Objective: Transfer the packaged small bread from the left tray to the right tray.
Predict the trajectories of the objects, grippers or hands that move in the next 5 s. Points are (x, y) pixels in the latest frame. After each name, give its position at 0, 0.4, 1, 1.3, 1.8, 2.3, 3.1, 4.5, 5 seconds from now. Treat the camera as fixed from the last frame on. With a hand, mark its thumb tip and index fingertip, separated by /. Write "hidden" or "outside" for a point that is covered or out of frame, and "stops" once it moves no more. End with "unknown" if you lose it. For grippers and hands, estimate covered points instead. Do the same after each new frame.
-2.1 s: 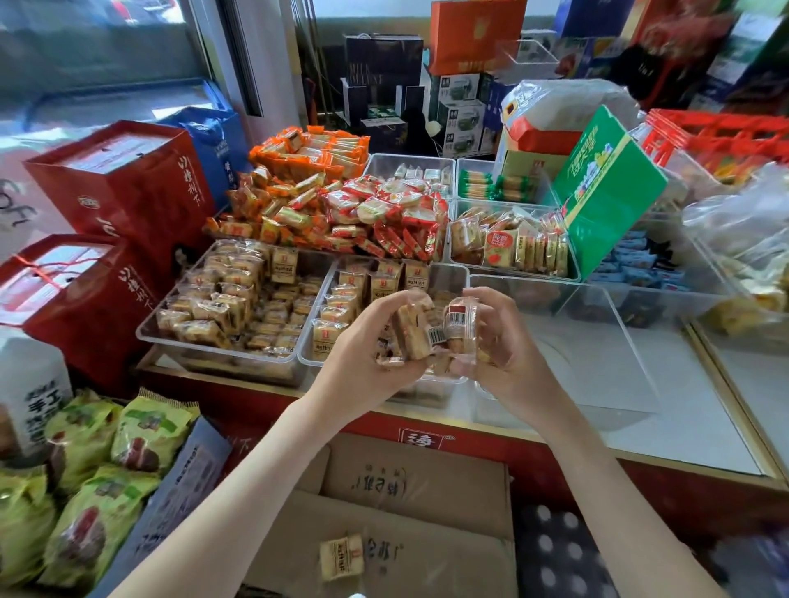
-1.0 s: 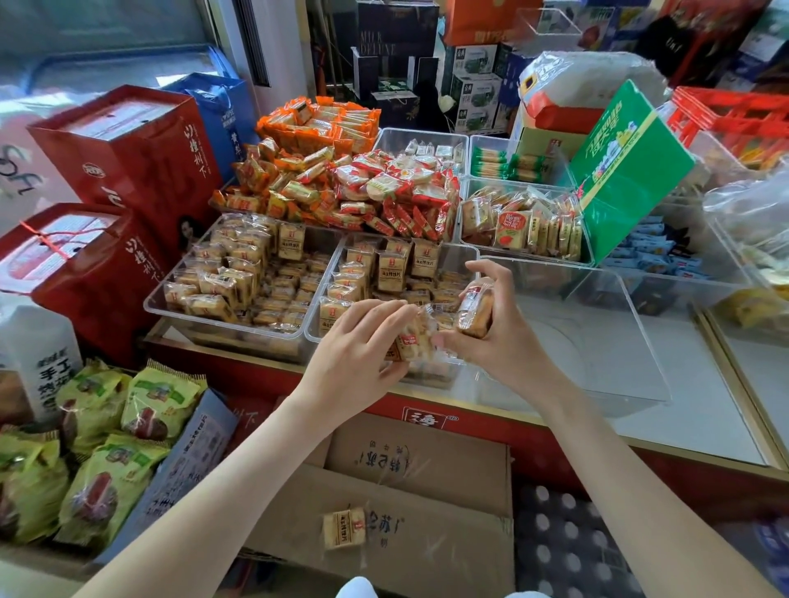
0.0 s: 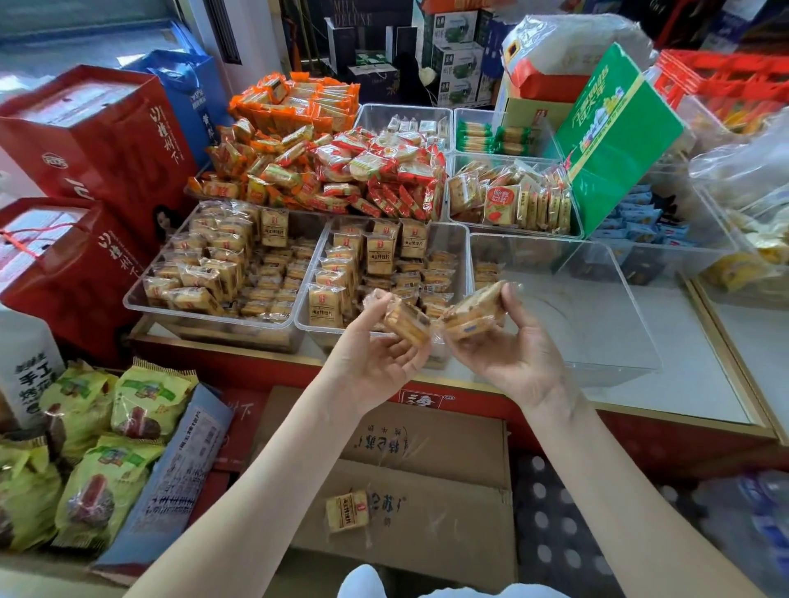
wrapped small bread pack: (406, 321) (428, 299) (452, 297) (458, 298) (509, 286) (491, 336) (496, 330) stops
wrapped small bread pack: (475, 312) (522, 324) (499, 322) (490, 330) (492, 324) (494, 317) stops
wrapped small bread pack: (327, 305) (327, 305) (327, 305) (327, 305) (327, 305) (327, 305) (332, 297) (441, 305) (615, 360)
wrapped small bread pack: (333, 282) (333, 282) (333, 282) (333, 282) (333, 282) (333, 282) (333, 282) (498, 311) (675, 358)
left hand: (400, 296)/(421, 323) (448, 308)/(430, 304) (471, 312)/(447, 307) (475, 318)/(454, 305) (518, 312)/(491, 290) (470, 321)/(454, 307) (342, 303)/(315, 275) (463, 321)/(432, 279) (640, 361)/(604, 355)
right hand: (497, 285)/(458, 304) (519, 306)/(511, 299) (493, 339)/(505, 319) (483, 337)/(505, 302) (497, 309)/(497, 292) (488, 348)/(507, 310) (382, 300)/(360, 252) (485, 323)/(499, 285) (663, 343)/(624, 347)

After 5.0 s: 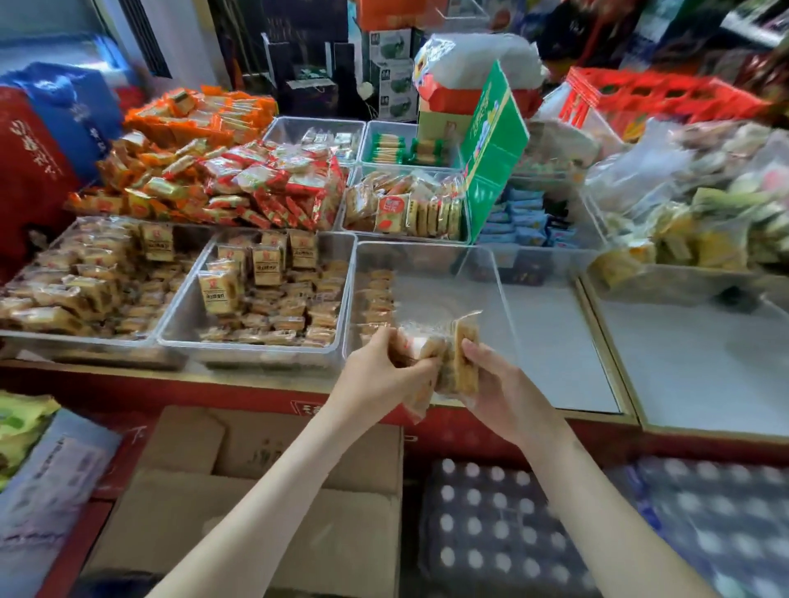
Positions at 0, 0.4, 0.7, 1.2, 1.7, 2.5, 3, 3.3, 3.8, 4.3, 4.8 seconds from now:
wrapped small bread pack: (419, 360) (402, 365) (351, 354) (301, 342) (330, 340) (316, 318) (319, 315) (330, 309) (400, 280) (411, 287) (407, 283)
wrapped small bread pack: (465, 355) (457, 359) (419, 345) (362, 334) (358, 335) (375, 346) (372, 357) stops
left hand: (438, 359)/(414, 355) (405, 335)/(417, 373) (345, 319)/(379, 367) (311, 338)/(331, 343) (344, 337)/(349, 337) (331, 313)/(321, 317) (335, 317)/(323, 313) (350, 314)/(334, 308) (384, 301)/(371, 252) (363, 287)/(354, 264) (244, 285)/(214, 259)
right hand: (460, 341)/(430, 346) (459, 332)/(441, 340) (428, 318)/(399, 330) (377, 331)/(343, 322) (342, 329)/(350, 323) (380, 355)/(377, 336) (379, 357)/(370, 335) (377, 350)/(374, 345) (400, 285)/(402, 273) (412, 288)/(433, 278) (273, 271)/(267, 234)

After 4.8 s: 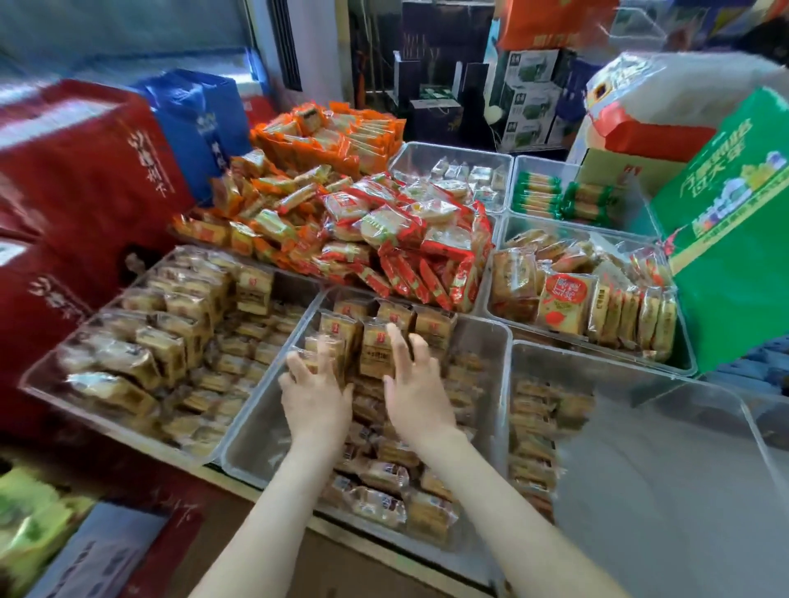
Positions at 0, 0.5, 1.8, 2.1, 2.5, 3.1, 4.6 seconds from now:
wrapped small bread pack: (308, 364) (288, 366) outside outside outside outside outside
wrapped small bread pack: (378, 350) (379, 338) outside outside outside outside outside
left hand: (345, 378)/(314, 336) (318, 371)/(264, 351) outside outside outside outside outside/(472, 594)
right hand: (390, 372)/(392, 319) (366, 355)/(383, 312) outside outside outside outside outside

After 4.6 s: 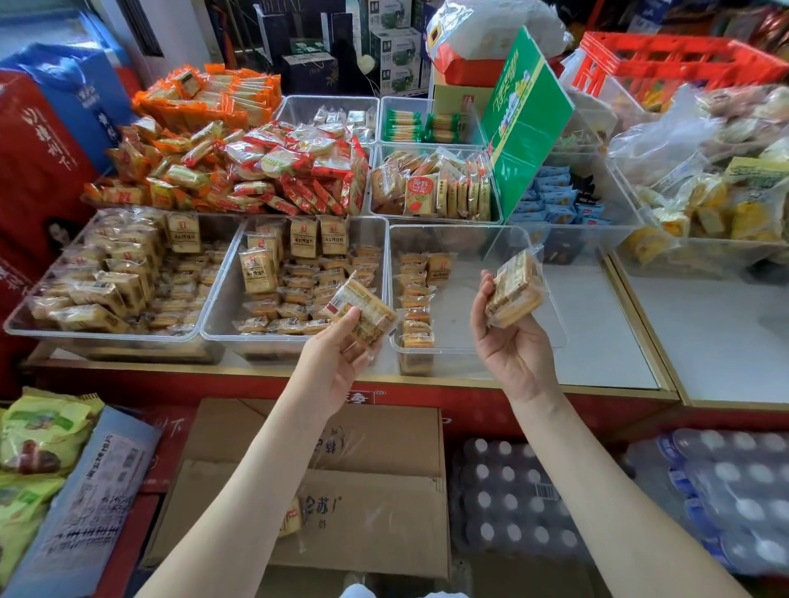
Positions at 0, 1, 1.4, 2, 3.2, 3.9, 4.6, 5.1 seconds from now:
wrapped small bread pack: (361, 313) (390, 267) (456, 254) (462, 285) (443, 287) (442, 282) (442, 282) hidden
wrapped small bread pack: (514, 290) (439, 276) (440, 274) (442, 272) (442, 272) (442, 272) (442, 272) hidden
wrapped small bread pack: (258, 270) (258, 270) (258, 270) (258, 270) (258, 270) (258, 270) (263, 258) (356, 256)
wrapped small bread pack: (334, 235) (334, 235) (334, 235) (334, 235) (334, 235) (334, 235) (335, 233) (397, 257)
left hand: (357, 313)/(363, 313) (406, 271)/(387, 272) (438, 259)/(427, 250) (434, 299)/(432, 285) (395, 305)/(383, 292) (282, 269)/(242, 243) (278, 268)/(246, 242) (379, 260)/(347, 238)
right hand: (494, 294)/(482, 271) (427, 258)/(443, 247) (463, 254)/(447, 240) (470, 300)/(465, 278) (446, 289)/(443, 279) (331, 250)/(329, 212) (327, 244)/(333, 214) (396, 269)/(393, 228)

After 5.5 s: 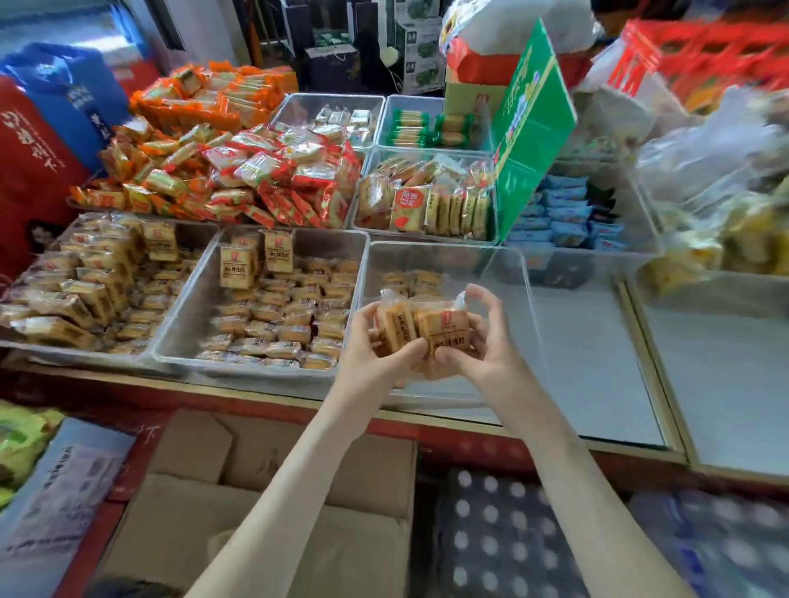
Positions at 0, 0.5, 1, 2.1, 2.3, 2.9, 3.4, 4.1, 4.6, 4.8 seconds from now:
wrapped small bread pack: (394, 324) (408, 349) (322, 362) (267, 376) (291, 375) (307, 354) (306, 359) (309, 335) (371, 353) (386, 360)
wrapped small bread pack: (443, 328) (464, 355) (366, 394) (321, 397) (328, 401) (337, 389) (375, 365) (429, 320) hidden hidden
left hand: (423, 339)/(393, 304) (442, 378)/(402, 327) (349, 403)/(320, 341) (274, 382)/(274, 350) (292, 383)/(302, 359) (318, 369)/(316, 333) (319, 350)/(313, 341) (336, 336)/(308, 328) (369, 356)/(364, 320) (381, 370)/(380, 328)
right hand: (435, 350)/(460, 289) (457, 378)/(464, 336) (362, 423)/(362, 369) (305, 412)/(338, 369) (338, 393)/(344, 358) (347, 387)/(345, 345) (392, 344)/(375, 348) (412, 328)/(450, 315) (378, 298)/(372, 290) (396, 331)/(386, 316)

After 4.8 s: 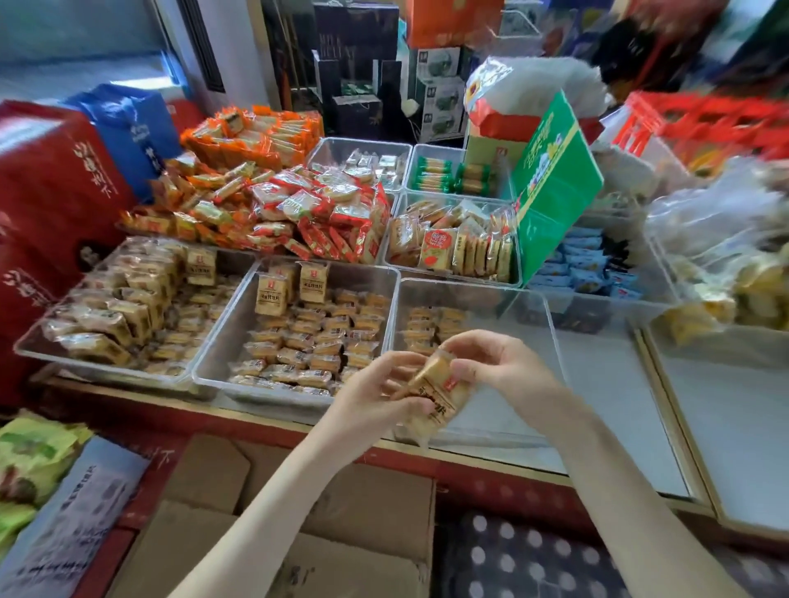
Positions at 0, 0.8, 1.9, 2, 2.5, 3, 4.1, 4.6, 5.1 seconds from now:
wrapped small bread pack: (433, 393) (432, 407) (456, 392) (454, 393) (462, 358) (453, 371) (413, 349) (413, 349) hidden
wrapped small bread pack: (272, 293) (272, 293) (272, 293) (272, 293) (272, 293) (272, 293) (278, 286) (269, 293) (404, 332)
wrapped small bread pack: (313, 282) (313, 282) (313, 282) (313, 282) (313, 282) (313, 282) (314, 277) (317, 291) (438, 364)
left hand: (431, 402)/(430, 362) (390, 405)/(399, 398) (450, 393)/(448, 376) (445, 391)/(448, 378) (444, 346)/(459, 351) (423, 382)/(421, 353) (284, 303)/(275, 273) (287, 315)/(266, 271) (415, 367)/(412, 298)
right hand: (444, 366)/(437, 351) (477, 392)/(478, 389) (500, 386)/(498, 371) (492, 389)/(483, 380) (435, 378)/(452, 349) (447, 374)/(460, 358) (299, 284)/(317, 263) (308, 299)/(313, 267) (434, 366)/(432, 324)

